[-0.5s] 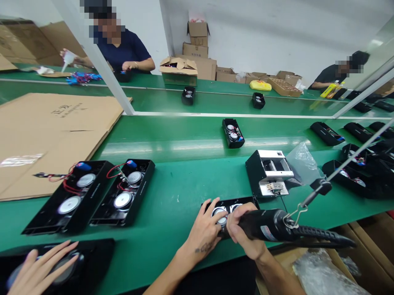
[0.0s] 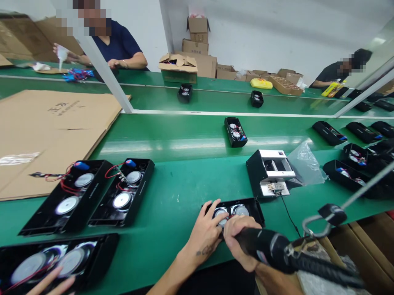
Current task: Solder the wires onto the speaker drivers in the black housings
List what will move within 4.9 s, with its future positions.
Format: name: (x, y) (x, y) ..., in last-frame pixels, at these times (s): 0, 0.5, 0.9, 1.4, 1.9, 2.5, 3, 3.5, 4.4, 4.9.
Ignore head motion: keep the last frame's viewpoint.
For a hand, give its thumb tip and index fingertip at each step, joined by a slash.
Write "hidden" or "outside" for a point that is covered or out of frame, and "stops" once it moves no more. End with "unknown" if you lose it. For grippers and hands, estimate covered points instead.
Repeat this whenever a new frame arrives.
black electric screwdriver: hidden hidden (295, 206) (337, 205) (321, 211) (298, 220) (296, 227) (294, 235) (317, 235) (339, 252)
black speaker housing with two drivers: (233, 218) (225, 217) (220, 218) (218, 217) (219, 217) (220, 217) (220, 218) (221, 217) stops
left hand: (226, 231)/(227, 228) (216, 236)/(215, 231) (230, 240)/(229, 226) (230, 227)/(228, 226) (230, 227)/(229, 226) (235, 227)/(229, 230) (236, 227)/(229, 231) (236, 228)/(229, 230) (239, 234)/(236, 227) (238, 235)/(240, 238)

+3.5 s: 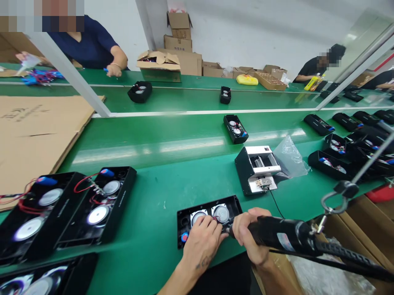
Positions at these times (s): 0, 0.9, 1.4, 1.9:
black electric screwdriver: (277, 234) (296, 232) (315, 246) (305, 241)
left hand: (225, 230)/(219, 233) (228, 237)/(225, 229) (226, 239)/(229, 241) (225, 238)/(223, 229)
right hand: (243, 226)/(252, 212) (265, 226)/(274, 214) (282, 238)/(293, 224) (270, 232)/(280, 220)

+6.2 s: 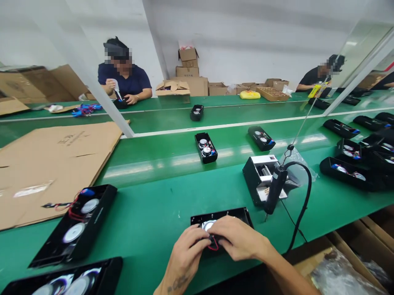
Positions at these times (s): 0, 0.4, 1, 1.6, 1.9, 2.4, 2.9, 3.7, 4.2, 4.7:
black electric screwdriver: (275, 190) (275, 190) (275, 190) (275, 190) (275, 190) (275, 190) (275, 190) (270, 185) (332, 189) (301, 192)
black speaker housing with two drivers: (222, 229) (220, 232) (219, 232) (224, 233) (224, 233) (224, 219) (225, 219) (224, 232) (225, 228) (230, 226)
left hand: (202, 242)/(211, 244) (210, 247)/(210, 247) (200, 227)/(207, 228) (209, 255)/(213, 246) (212, 251)/(213, 247) (218, 237)/(210, 231) (218, 239)/(209, 231) (218, 254)/(212, 249) (222, 248)/(215, 245) (226, 245)/(220, 242)
right hand: (222, 240)/(207, 237) (226, 225)/(217, 224) (227, 239)/(219, 247) (228, 247)/(219, 254) (228, 255)/(217, 253) (222, 232)/(216, 228) (220, 233)/(215, 225) (265, 194)/(271, 186) (301, 180)/(313, 179) (278, 192)/(285, 185)

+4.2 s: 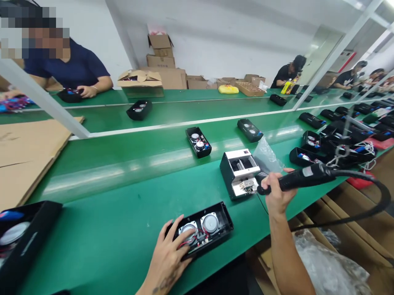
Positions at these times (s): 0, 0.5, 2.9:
black electric screwdriver: (292, 180) (267, 186) (265, 182)
left hand: (196, 253)/(187, 253) (201, 249)/(193, 248) (211, 252)/(210, 239)
right hand: (267, 174)/(278, 172) (246, 189)/(253, 181) (246, 182)/(253, 175)

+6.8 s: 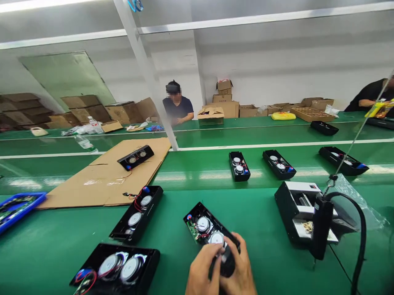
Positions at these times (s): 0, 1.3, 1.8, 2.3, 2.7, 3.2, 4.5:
black electric screwdriver: (321, 228) (321, 228) (321, 228) (321, 228) (321, 228) (321, 228) (371, 217)
black speaker housing with two drivers: (211, 236) (252, 255) (253, 258) (253, 256) (252, 242) (253, 242) (258, 250)
right hand: (226, 262)/(226, 239) (267, 272)/(251, 274) (259, 286)/(248, 284) (253, 282)/(247, 281) (247, 255)/(243, 245) (245, 257)/(239, 244) (329, 205)/(342, 208)

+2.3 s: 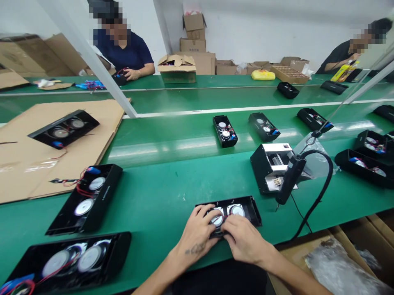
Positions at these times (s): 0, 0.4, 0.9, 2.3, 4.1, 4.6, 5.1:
black electric screwdriver: (290, 179) (290, 179) (290, 179) (334, 171) (253, 241) (350, 210) (321, 169)
black speaker housing with two drivers: (228, 217) (227, 206) (229, 206) (230, 211) (235, 214) (231, 211) (231, 212)
left hand: (220, 237)/(222, 230) (220, 226)/(212, 215) (221, 223)/(211, 219) (223, 223)/(222, 225) (228, 228)/(234, 218) (222, 226)/(222, 227) (238, 228)/(237, 220)
right hand: (228, 236)/(222, 236) (222, 218)/(219, 209) (221, 218)/(214, 208) (299, 164)/(309, 165) (217, 235)/(224, 235) (303, 191)/(310, 190) (292, 170)/(301, 172)

